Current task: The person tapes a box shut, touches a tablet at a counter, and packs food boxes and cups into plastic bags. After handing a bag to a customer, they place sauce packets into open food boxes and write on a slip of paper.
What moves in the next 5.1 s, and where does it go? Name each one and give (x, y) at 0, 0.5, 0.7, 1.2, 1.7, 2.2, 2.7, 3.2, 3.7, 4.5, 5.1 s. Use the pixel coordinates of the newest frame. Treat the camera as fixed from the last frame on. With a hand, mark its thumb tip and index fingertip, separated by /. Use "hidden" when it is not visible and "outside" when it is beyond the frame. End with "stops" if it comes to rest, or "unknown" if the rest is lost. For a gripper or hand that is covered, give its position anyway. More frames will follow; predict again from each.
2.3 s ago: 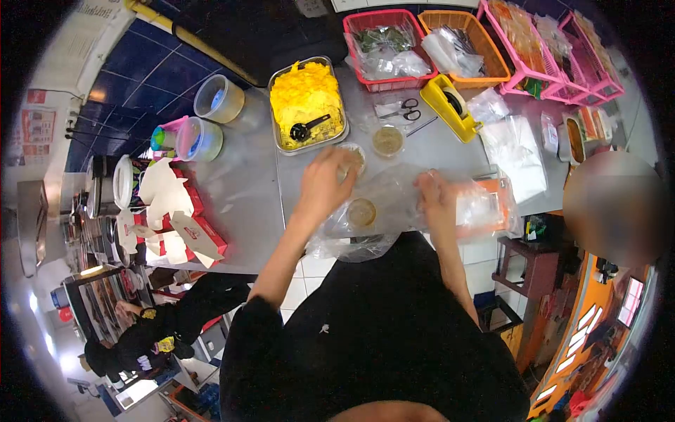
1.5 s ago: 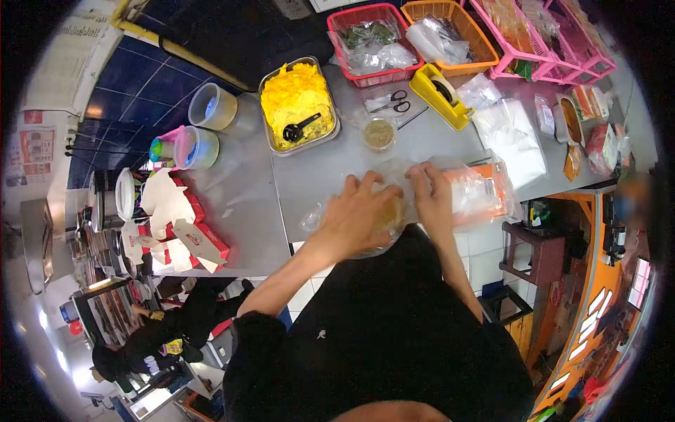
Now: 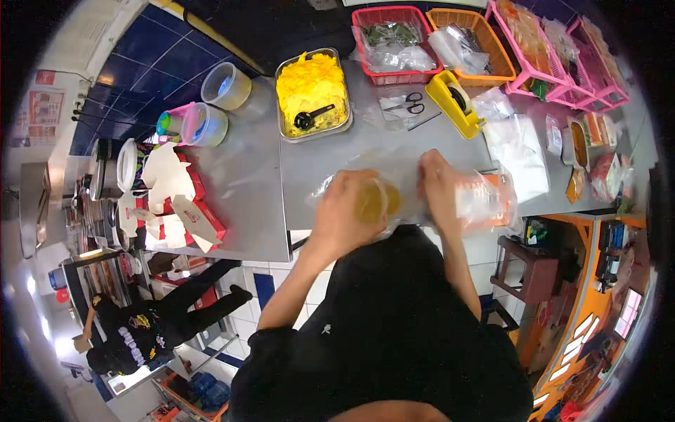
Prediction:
clear plastic carrier bag for cups: (378, 195) (370, 194) (367, 195) (373, 200) (366, 203) (367, 198) (367, 196) (361, 199) (366, 188) (364, 198) (371, 199)
lidded plastic cup of yellowish liquid: (373, 200) (376, 194) (370, 192) (372, 198) (359, 209) (374, 202) (354, 199) hidden hidden hidden hidden
left hand: (378, 214)/(369, 171) (369, 216)/(358, 175) (369, 217)/(359, 173) (381, 211)/(364, 181) (335, 231)/(315, 218) (315, 241)/(307, 227) (330, 208)/(330, 191) (351, 190)/(353, 163) (351, 169)/(345, 154) (361, 183)/(362, 187) (358, 185)/(358, 186)
right hand: (424, 154)/(418, 169) (417, 155)/(414, 174) (416, 151)/(414, 170) (399, 157)/(402, 175) (411, 163)/(423, 169) (394, 167)/(391, 168) (379, 180)/(373, 150) (348, 186)/(345, 158) (364, 153)/(357, 156) (370, 186)/(371, 178) (376, 198)/(382, 197)

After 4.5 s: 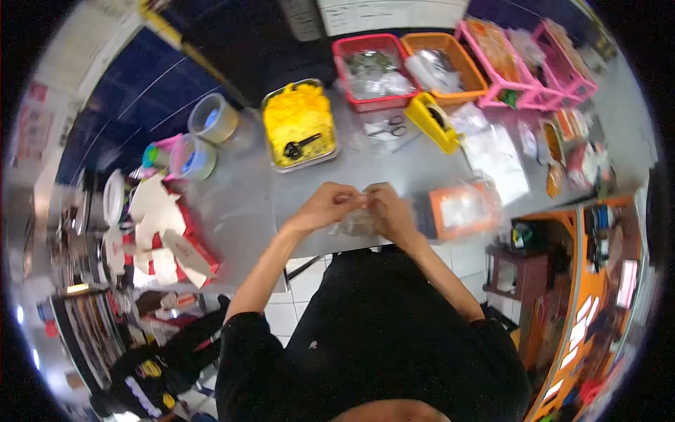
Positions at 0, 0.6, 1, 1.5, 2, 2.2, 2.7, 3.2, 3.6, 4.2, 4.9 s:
clear plastic carrier bag for cups: (359, 219) (367, 222) (365, 221) (365, 221) (372, 202) (373, 212) (389, 172) stops
bagged orange-sleeved food box: (459, 210) (459, 210) (459, 210) (459, 210) (459, 210) (459, 210) (464, 207) (488, 195) (469, 199) (472, 197) (486, 201)
left hand: (361, 201)/(361, 205) (358, 204)/(357, 205) (335, 194)/(333, 193) (328, 186)/(315, 186) (363, 223)/(360, 213) (366, 195)/(362, 195) (393, 148)/(387, 148) (437, 194)/(389, 145) (443, 218)/(447, 197) (468, 198)/(467, 184) (478, 201)/(479, 197)
right hand: (368, 205)/(369, 197) (377, 214)/(382, 213) (396, 241)/(401, 245) (402, 252)/(408, 256) (357, 213)/(362, 213) (409, 217)/(424, 218) (490, 215)/(499, 206) (519, 200)/(526, 180) (487, 195)/(490, 168) (473, 194)/(463, 182) (487, 186)/(484, 182)

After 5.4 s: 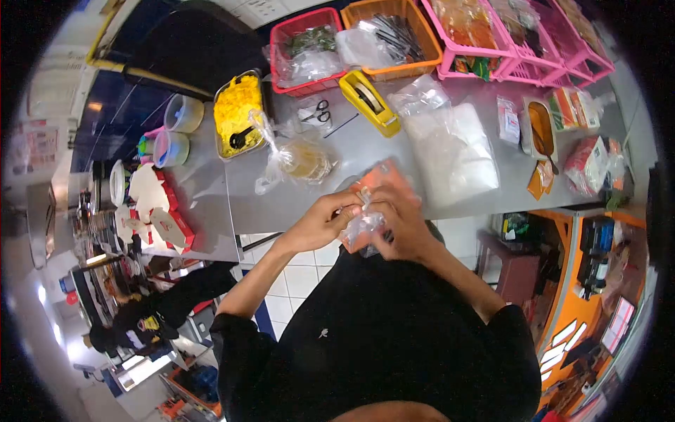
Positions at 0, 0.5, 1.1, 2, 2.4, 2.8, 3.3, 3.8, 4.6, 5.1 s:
bagged orange-sleeved food box: (378, 206) (405, 182) (393, 194) (365, 187) (387, 184) (382, 186) (335, 183) (341, 186) (350, 190) (349, 193)
left hand: (360, 214)/(361, 217) (378, 209)/(380, 205) (361, 195)/(358, 191) (303, 111)/(306, 108) (307, 110)/(313, 109) (318, 110)/(319, 108) (312, 109)/(314, 108) (305, 113)/(306, 112) (290, 125)/(291, 116) (352, 199)/(351, 190)
right hand: (376, 227)/(373, 211) (386, 221)/(393, 214) (411, 222)/(413, 217) (376, 194)/(372, 193) (426, 200)/(444, 210) (419, 197)/(425, 206) (355, 193)/(350, 193) (359, 197)/(347, 192) (366, 196)/(355, 184) (362, 191)/(361, 187)

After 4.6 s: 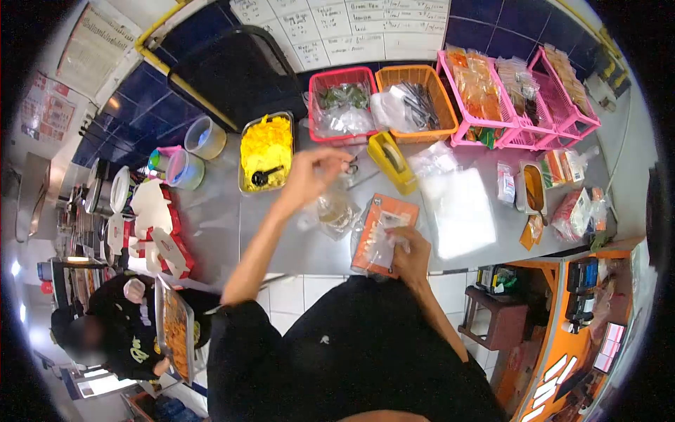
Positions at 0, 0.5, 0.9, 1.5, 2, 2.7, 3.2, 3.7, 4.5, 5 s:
clear plastic carrier bag for cups: (333, 211) (333, 211) (333, 211) (333, 211) (326, 204) (405, 184) (382, 264) (382, 265) (401, 253) (378, 267)
bagged orange-sleeved food box: (384, 235) (384, 238) (385, 241) (374, 254) (374, 245) (371, 240) (348, 233) stops
left hand: (346, 171)/(347, 163) (386, 244)/(386, 235) (389, 247)/(387, 240) (380, 244)/(378, 239) (372, 245)/(370, 244) (368, 243)/(365, 245) (349, 229)/(349, 234) stops
right hand: (397, 242)/(389, 230) (395, 237)/(394, 233) (396, 244)/(390, 234) (314, 200)/(312, 195) (311, 165)/(311, 166) (426, 169)/(416, 175) (376, 224)/(372, 226) (352, 225)/(355, 227) (357, 230)/(359, 221) (352, 231)/(353, 227)

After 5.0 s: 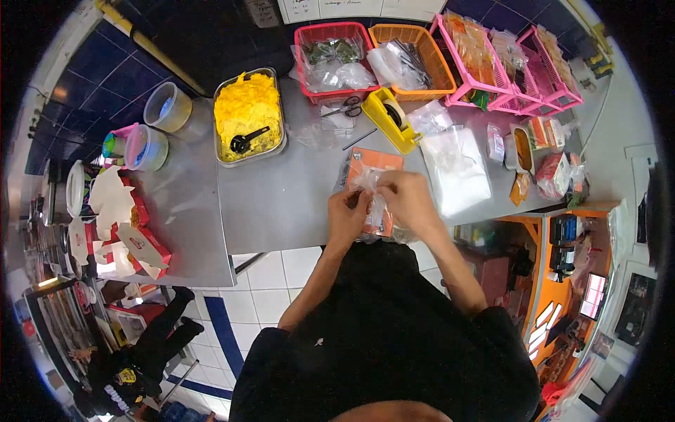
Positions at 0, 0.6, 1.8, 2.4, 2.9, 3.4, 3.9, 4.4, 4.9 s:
clear plastic carrier bag for cups: (401, 230) (420, 214) hidden hidden hidden hidden hidden hidden hidden

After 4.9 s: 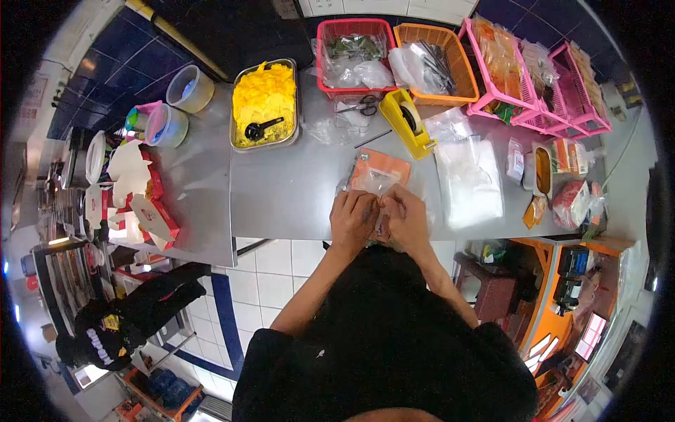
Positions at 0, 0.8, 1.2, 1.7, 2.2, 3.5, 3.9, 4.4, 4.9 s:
bagged orange-sleeved food box: (378, 193) (383, 188) (376, 185) (367, 181) (375, 184) (376, 188) (375, 187) (377, 188) (386, 194)
left hand: (374, 204)/(373, 199) (366, 201)/(364, 184) (370, 202)/(364, 206) (372, 203)/(367, 209) (357, 184)/(362, 172) (357, 197)/(367, 173) (356, 199)/(373, 179) (357, 199)/(369, 184) (368, 205)/(377, 188)
right hand: (388, 200)/(388, 202) (388, 204)/(389, 182) (381, 208)/(378, 193) (377, 212)/(374, 198) (379, 211)/(379, 199) (386, 220)/(380, 197) (385, 216)/(380, 198) (384, 218)/(383, 199) (391, 219)/(387, 200)

